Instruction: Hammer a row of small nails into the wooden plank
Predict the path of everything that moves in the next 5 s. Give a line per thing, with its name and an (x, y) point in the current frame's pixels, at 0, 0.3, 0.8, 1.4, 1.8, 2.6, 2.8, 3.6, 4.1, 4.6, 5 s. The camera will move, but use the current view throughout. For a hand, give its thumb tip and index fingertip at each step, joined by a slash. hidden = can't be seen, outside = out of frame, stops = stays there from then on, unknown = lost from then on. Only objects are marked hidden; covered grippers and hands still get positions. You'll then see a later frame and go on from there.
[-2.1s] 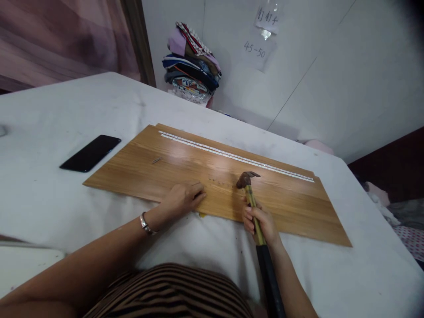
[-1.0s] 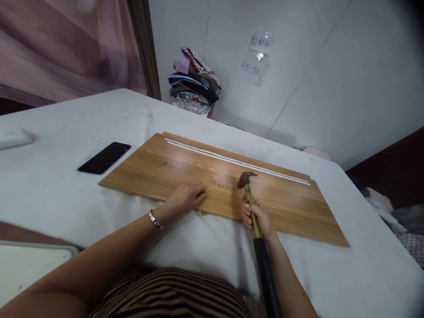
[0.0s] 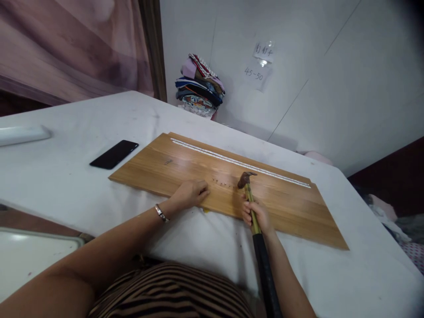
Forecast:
left hand: (208, 191)/(204, 195) (208, 191)/(204, 194) (208, 191)/(204, 194) (208, 191)/(204, 195) (208, 191)/(204, 194) (208, 191)/(203, 194) (208, 191)/(203, 195) (207, 192)/(205, 194) (167, 163)/(167, 165) (164, 163)/(164, 165) (164, 161)/(163, 162)

